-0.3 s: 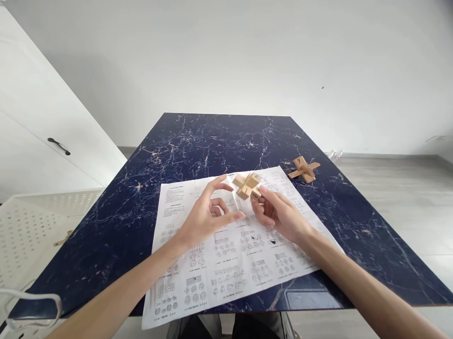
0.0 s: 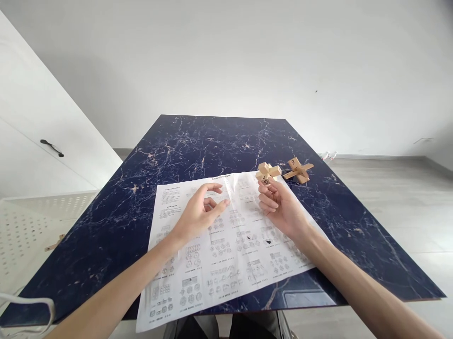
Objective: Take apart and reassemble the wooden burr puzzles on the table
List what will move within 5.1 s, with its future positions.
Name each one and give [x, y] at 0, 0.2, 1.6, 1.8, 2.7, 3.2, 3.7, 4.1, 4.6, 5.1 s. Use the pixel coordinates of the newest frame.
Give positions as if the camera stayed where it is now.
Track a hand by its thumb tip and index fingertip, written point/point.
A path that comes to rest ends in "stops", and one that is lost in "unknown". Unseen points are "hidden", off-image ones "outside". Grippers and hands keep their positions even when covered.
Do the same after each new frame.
pale chunky wooden burr puzzle: [268, 173] [281, 173] [302, 189] stops
left hand: [231, 200]/[224, 189] [232, 206]/[230, 202] [186, 255]/[187, 225] [158, 253]/[158, 223] [143, 246]/[132, 216] [143, 248]/[135, 217] [143, 252]/[144, 225] [144, 252]/[146, 226] [142, 253]/[145, 228] [140, 253]/[146, 230]
right hand: [267, 176]/[265, 183] [275, 175]/[272, 179] [288, 243]/[286, 253] [289, 245]/[286, 253] [294, 248]/[286, 250] [294, 250]/[285, 251] [294, 252]/[285, 253] [293, 251]/[285, 252] [291, 247]/[282, 248] [293, 250]/[284, 249]

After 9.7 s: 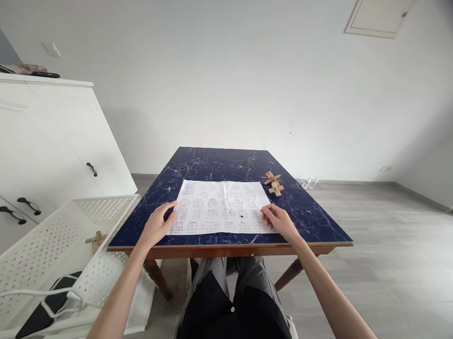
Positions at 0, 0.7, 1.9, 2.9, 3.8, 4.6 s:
flat wooden piece with closed slot: [272, 178] [272, 178] [272, 178] [272, 178] [267, 174] [230, 191]
flat notched wooden piece: [273, 177] [273, 177] [273, 177] [273, 177] [267, 173] [229, 182]
flat notched wooden piece: [272, 179] [272, 179] [272, 179] [272, 179] [267, 175] [232, 185]
left hand: [178, 211]/[178, 204] [176, 210]/[176, 204] [177, 210]/[177, 204] [181, 207]/[178, 198] [231, 193]/[233, 187] [234, 194]/[232, 176]
right hand: [263, 207]/[263, 216] [263, 207]/[263, 216] [263, 207]/[263, 216] [261, 204]/[260, 215] [270, 173]/[272, 177] [236, 182]/[235, 187]

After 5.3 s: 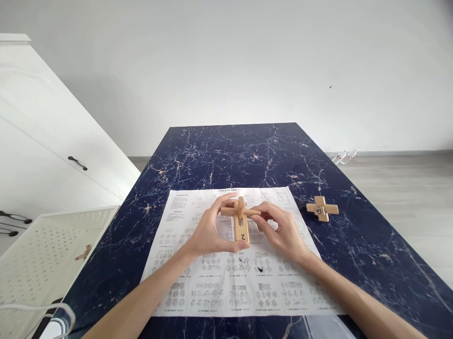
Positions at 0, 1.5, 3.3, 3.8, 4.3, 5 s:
flat wooden piece with closed slot: [241, 228] [248, 231] [250, 244] [240, 229] [243, 231] [244, 226]
flat notched wooden piece: [241, 207] [239, 233] [237, 249] [237, 247] [240, 235] [244, 238]
flat notched wooden piece: [243, 212] [256, 229] [263, 246] [253, 234] [252, 227] [256, 227]
left hand: [250, 250]/[238, 194] [261, 257]/[253, 212] [267, 284]/[256, 218] [264, 265]/[246, 212] [259, 257]/[248, 211] [262, 254]/[250, 210]
right hand: [253, 214]/[250, 218] [256, 238]/[235, 219] [271, 261]/[232, 239] [263, 224]/[253, 234] [257, 222]/[265, 239] [250, 260]/[244, 205]

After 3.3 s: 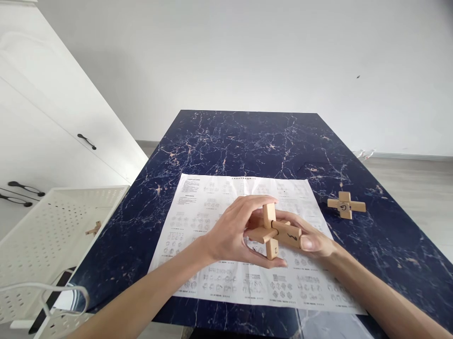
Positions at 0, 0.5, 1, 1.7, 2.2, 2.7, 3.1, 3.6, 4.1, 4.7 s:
flat wooden piece with closed slot: [270, 231] [259, 215] [261, 218] [262, 212] [265, 227] [266, 217] [266, 213] [259, 200] [265, 205] [260, 208]
flat notched wooden piece: [260, 234] [260, 230] [266, 219] [276, 222] [283, 211] [289, 201] [294, 190] [289, 196] stops
flat notched wooden piece: [285, 234] [274, 221] [270, 214] [276, 214] [261, 221] [271, 213] [273, 212] [265, 200] [268, 205] [268, 207]
left hand: [288, 273]/[282, 204] [285, 254]/[272, 195] [277, 245]/[269, 196] [281, 243]/[273, 195] [278, 246]/[280, 201] [275, 236]/[267, 209] [277, 238]/[263, 209] [273, 222]/[255, 195] [278, 238]/[259, 181] [276, 236]/[264, 190]
right hand: [300, 249]/[248, 224] [288, 211]/[271, 222] [278, 209]/[284, 227] [272, 247]/[262, 191] [273, 220]/[267, 189] [278, 206]/[271, 187] [275, 192]/[287, 177] [271, 204]/[273, 184] [278, 201]/[273, 204] [279, 200]/[274, 207]

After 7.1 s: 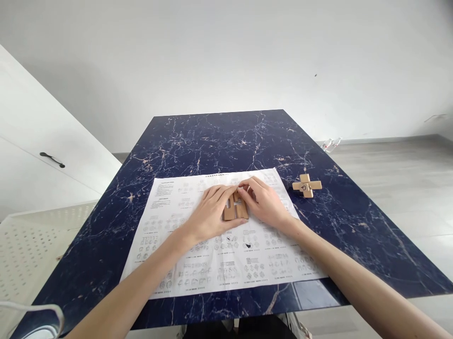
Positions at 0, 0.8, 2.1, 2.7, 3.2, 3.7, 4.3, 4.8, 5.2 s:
pale chunky wooden burr puzzle: [306, 186] [306, 186] [219, 203] [217, 206] [216, 202] [217, 200] [218, 197] [212, 197] [222, 206]
flat wooden piece with closed slot: [222, 213] [158, 204] [143, 211] stops
flat notched wooden piece: [229, 209] [162, 199] [156, 203] stops
flat notched wooden piece: [241, 206] [170, 194] [166, 195] stops
left hand: [248, 223]/[244, 189] [176, 205]/[160, 186] [228, 218]/[226, 186] [226, 215]/[218, 191] [220, 208]/[220, 185] [220, 201]/[221, 185] [221, 202]/[222, 182] [207, 189]/[219, 185] [211, 194]/[223, 186]
right hand: [240, 189]/[239, 191] [250, 198]/[245, 196] [224, 202]/[225, 206] [224, 207]/[227, 216] [219, 201]/[221, 215] [219, 204]/[225, 217] [221, 201]/[230, 215] [215, 213]/[224, 192] [213, 221]/[215, 186]

